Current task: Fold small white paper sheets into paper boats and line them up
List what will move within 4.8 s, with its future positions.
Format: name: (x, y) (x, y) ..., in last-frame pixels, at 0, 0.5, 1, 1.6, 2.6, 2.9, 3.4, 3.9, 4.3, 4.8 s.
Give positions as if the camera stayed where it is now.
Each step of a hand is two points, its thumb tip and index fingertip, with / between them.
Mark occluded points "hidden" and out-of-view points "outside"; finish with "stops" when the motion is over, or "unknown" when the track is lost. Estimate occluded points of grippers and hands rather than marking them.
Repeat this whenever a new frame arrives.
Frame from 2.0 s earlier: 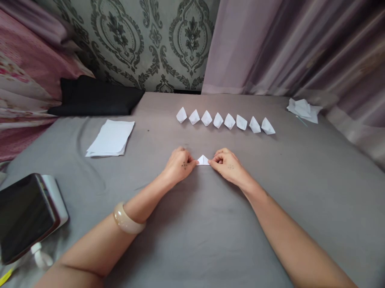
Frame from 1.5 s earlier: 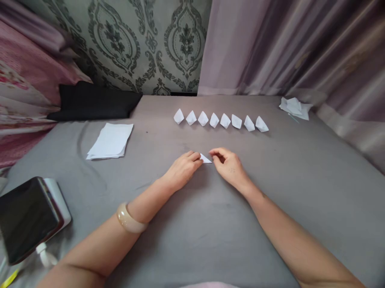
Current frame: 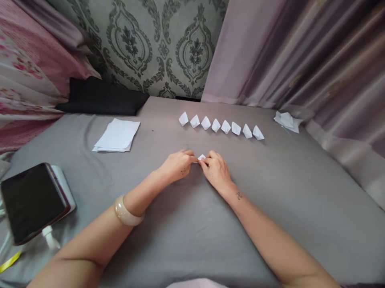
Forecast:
white folded paper boat: (202, 158) (202, 159) (203, 159) (201, 164) (208, 158) (206, 153) (206, 151) (204, 151) (203, 150) (207, 154)
left hand: (188, 162)/(198, 164) (191, 167)/(203, 164) (193, 167)/(204, 164) (200, 164)/(202, 157) (208, 159)/(204, 162) (205, 156)/(203, 159) (205, 155)/(204, 154) (203, 153)/(202, 151) (203, 153)/(202, 150) (206, 157)/(206, 155)
right hand: (201, 161)/(201, 165) (205, 162)/(203, 160) (205, 156)/(204, 155) (203, 162)/(202, 160) (209, 157)/(207, 158) (207, 158)/(207, 163) (212, 158)/(209, 152) (212, 161)/(205, 149) (211, 160)/(206, 153) (210, 156)/(207, 157)

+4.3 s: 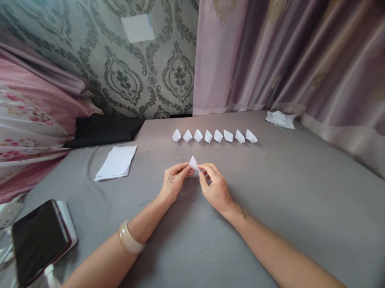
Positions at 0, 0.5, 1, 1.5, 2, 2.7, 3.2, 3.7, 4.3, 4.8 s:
white folded paper boat: (194, 164) (198, 167) (199, 173) (201, 176) (199, 176) (197, 171) (197, 178) (196, 173) (195, 176) (191, 176)
left hand: (193, 167)/(194, 164) (197, 170)/(198, 168) (199, 171)/(203, 174) (198, 178)/(196, 182) (199, 177)/(196, 177) (199, 172)/(198, 167) (198, 170)/(197, 175) (198, 169)/(196, 173) (197, 168)/(194, 174) (196, 168)/(190, 174)
right hand: (202, 173)/(196, 167) (201, 169)/(200, 170) (202, 171)/(198, 176) (204, 175)/(202, 181) (200, 174)/(201, 178) (199, 172)/(203, 169) (196, 173)/(195, 180) (195, 174)/(196, 183) (191, 178)/(194, 187) (192, 177)/(197, 189)

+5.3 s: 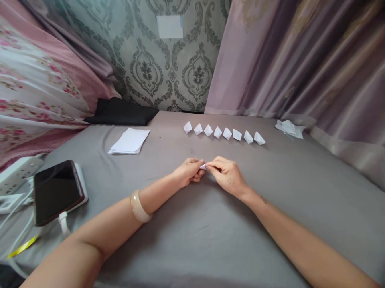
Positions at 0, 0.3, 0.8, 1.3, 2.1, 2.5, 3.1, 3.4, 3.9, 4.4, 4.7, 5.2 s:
white folded paper boat: (203, 166) (209, 166) (210, 165) (210, 166) (210, 168) (209, 169) (209, 168) (209, 171) (211, 167) (213, 156) (213, 153) (209, 159)
right hand: (208, 166)/(203, 168) (212, 164)/(209, 164) (213, 165)/(211, 163) (214, 165)/(212, 161) (214, 171)/(212, 169) (213, 174)/(212, 174) (212, 168)/(211, 170) (214, 166)/(215, 168) (216, 164)/(217, 165) (222, 152)/(225, 155) (223, 150)/(225, 154) (218, 160)/(219, 161)

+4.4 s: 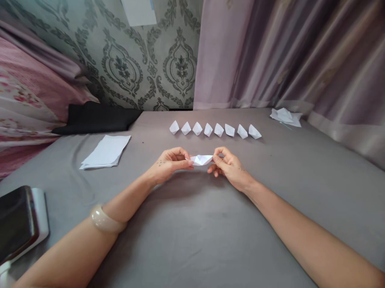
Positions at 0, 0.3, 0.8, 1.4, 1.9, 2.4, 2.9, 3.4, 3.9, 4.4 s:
white folded paper boat: (202, 160) (201, 158) (197, 164) (196, 165) (196, 165) (199, 166) (198, 165) (197, 173) (197, 168) (195, 167)
left hand: (193, 163)/(189, 161) (192, 160)/(187, 158) (193, 158)/(194, 155) (197, 161)/(196, 160) (198, 162)/(197, 162) (201, 163)/(201, 161) (200, 161)/(202, 165) (200, 162)/(201, 169) (195, 157)/(199, 162) (194, 156)/(198, 162)
right hand: (212, 155)/(216, 157) (212, 153)/(216, 156) (208, 164)/(209, 165) (204, 171)/(198, 165) (201, 171)/(193, 168) (204, 167)/(197, 169) (200, 167)/(198, 169) (194, 170)/(193, 175) (200, 167)/(199, 175) (199, 171)/(199, 176)

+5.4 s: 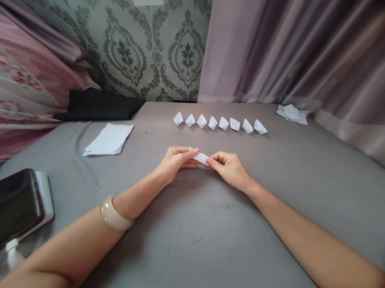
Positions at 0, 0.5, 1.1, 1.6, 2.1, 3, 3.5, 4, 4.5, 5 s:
white folded paper boat: (200, 158) (199, 159) (199, 154) (201, 156) (200, 158) (203, 156) (201, 156) (202, 163) (204, 167) (205, 170)
left hand: (201, 150)/(202, 157) (199, 150)/(199, 157) (206, 157)/(203, 160) (204, 152)/(200, 165) (200, 147)/(197, 160) (202, 149)/(202, 152) (203, 153)/(202, 151) (202, 156)/(208, 157) (204, 159)/(204, 166) (205, 163)/(207, 171)
right hand: (206, 160)/(208, 165) (203, 160)/(210, 165) (205, 158)/(213, 155) (202, 163)/(200, 163) (199, 165)/(201, 172) (206, 166)/(203, 174) (202, 167)/(199, 168) (208, 167)/(202, 168) (207, 162)/(204, 163) (207, 161)/(204, 162)

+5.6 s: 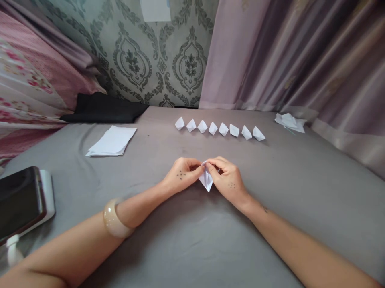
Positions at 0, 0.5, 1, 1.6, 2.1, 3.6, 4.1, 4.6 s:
white folded paper boat: (206, 177) (204, 175) (202, 166) (199, 162) (202, 166) (204, 169) (203, 167) (204, 171)
left hand: (205, 167)/(204, 176) (204, 167)/(200, 178) (196, 158)/(200, 159) (191, 156)/(196, 152) (193, 163)/(197, 164) (202, 162)/(201, 164) (203, 167)/(208, 168) (200, 170)/(201, 174)
right hand: (209, 164)/(203, 165) (207, 164)/(203, 166) (208, 160)/(204, 161) (201, 168)/(198, 167) (210, 166)/(207, 172) (209, 171)/(209, 171) (207, 168)/(206, 172) (205, 172)/(206, 178)

